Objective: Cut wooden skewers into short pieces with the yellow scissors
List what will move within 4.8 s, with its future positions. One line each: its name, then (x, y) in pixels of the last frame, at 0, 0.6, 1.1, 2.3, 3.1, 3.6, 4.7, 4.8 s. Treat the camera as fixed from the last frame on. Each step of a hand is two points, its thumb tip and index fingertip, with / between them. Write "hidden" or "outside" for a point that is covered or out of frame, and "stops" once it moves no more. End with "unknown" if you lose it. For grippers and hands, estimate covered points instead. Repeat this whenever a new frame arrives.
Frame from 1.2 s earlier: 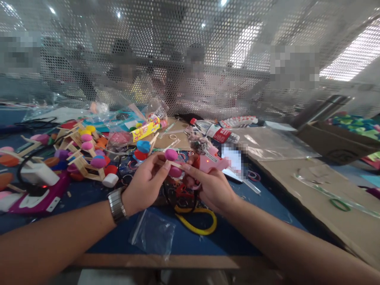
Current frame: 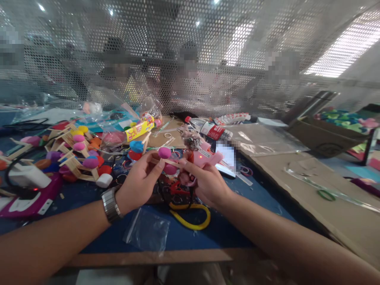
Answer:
pink hot glue gun: (199, 158) (200, 158) (202, 157) (203, 148) (202, 149) (194, 155) (200, 152) (199, 153)
wooden stick frame with pom-poms: (160, 157) (158, 156) (157, 156) (147, 148) (150, 151) (159, 157) (156, 160) (157, 161)
left hand: (169, 160)/(168, 158) (168, 159)/(166, 156) (167, 158)/(166, 156) (158, 150)/(156, 149) (162, 152)/(160, 153) (166, 160)/(167, 159) (172, 180)/(169, 164) (173, 182)/(171, 165)
right hand: (179, 159)/(184, 164) (177, 161)/(183, 161) (186, 152)/(188, 156) (184, 150)/(190, 153) (191, 144)/(194, 159) (172, 162)/(182, 165) (177, 156)/(186, 155) (176, 158)/(186, 157)

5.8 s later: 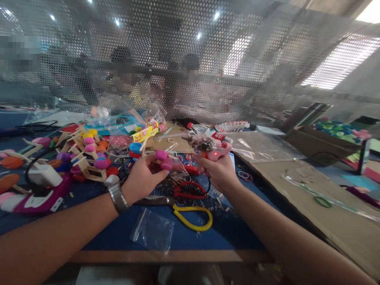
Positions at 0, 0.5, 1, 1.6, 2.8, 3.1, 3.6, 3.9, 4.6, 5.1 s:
pink hot glue gun: (212, 149) (205, 154) stops
right hand: (192, 155)/(201, 161) (196, 164)/(200, 164) (197, 165)/(201, 164) (198, 165)/(200, 162) stops

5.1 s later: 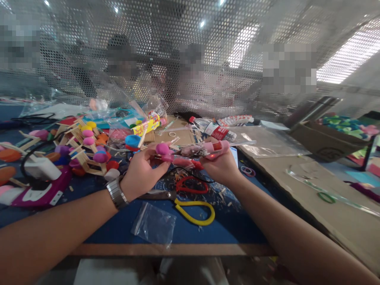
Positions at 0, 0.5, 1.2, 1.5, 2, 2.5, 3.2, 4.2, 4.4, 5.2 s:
wooden stick frame with pom-poms: (157, 152) (157, 152) (157, 152) (155, 150) (156, 151) (159, 153) (164, 158) stops
left hand: (172, 161)/(171, 149) (171, 163)/(171, 148) (172, 161)/(171, 149) (172, 161)/(170, 147) (176, 165)/(173, 151) (179, 169)/(175, 152) (185, 179)/(181, 167) stops
right hand: (202, 158)/(202, 154) (202, 158)/(202, 154) (202, 157)/(202, 154) (193, 154)/(194, 151) (194, 153)/(196, 152) (194, 156)/(198, 151) (194, 162)/(196, 151) stops

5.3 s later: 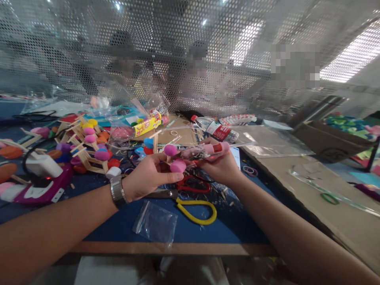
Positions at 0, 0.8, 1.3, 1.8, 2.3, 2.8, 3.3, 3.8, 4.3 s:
left hand: (185, 177)/(181, 164) (184, 173)/(180, 161) (185, 176)/(182, 157) (186, 175)/(181, 155) (184, 168)/(178, 155) (186, 170)/(181, 159) stops
right hand: (199, 160)/(199, 151) (195, 158)/(200, 155) (190, 153)/(201, 157) (188, 152)/(195, 160) (193, 155)/(202, 159) (188, 158)/(194, 165) (188, 159)/(193, 165) stops

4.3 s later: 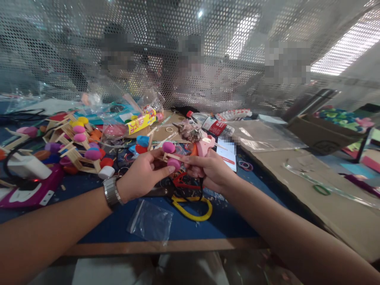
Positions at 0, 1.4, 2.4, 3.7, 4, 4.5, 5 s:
left hand: (180, 168)/(176, 157) (176, 154)/(178, 158) (175, 154)/(177, 152) (172, 151)/(173, 150) (172, 151)/(173, 151) (172, 152)/(173, 152) (174, 154)/(176, 152)
right hand: (180, 159)/(187, 164) (180, 160)/(188, 161) (181, 166)/(187, 160) (180, 157)/(189, 160) stops

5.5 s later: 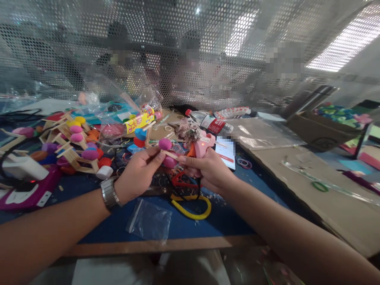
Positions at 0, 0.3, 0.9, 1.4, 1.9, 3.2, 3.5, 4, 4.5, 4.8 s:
pink hot glue gun: (201, 144) (200, 144) (200, 143) (200, 143) (199, 144) (202, 141) (202, 142) (197, 145) (202, 141) (209, 139)
wooden stick frame with pom-poms: (161, 150) (161, 150) (161, 150) (161, 151) (161, 150) (166, 155) (163, 145) (160, 146) (165, 140) (170, 135)
left hand: (172, 152)/(175, 155) (172, 153)/(175, 153) (169, 150)/(173, 151) (168, 150)/(170, 150) (171, 150)/(172, 154) (166, 172)/(178, 160) (171, 158)/(174, 151) (172, 154)/(170, 147) (173, 164)/(170, 138) (166, 156)/(153, 149)
right hand: (176, 158)/(188, 161) (176, 158)/(184, 161) (176, 157)/(186, 160) (177, 157)/(189, 160) (175, 159)/(187, 161) (181, 146)/(191, 157) (186, 143)/(192, 147) (171, 160)/(176, 145) (178, 147)/(180, 142) (186, 142)/(190, 141)

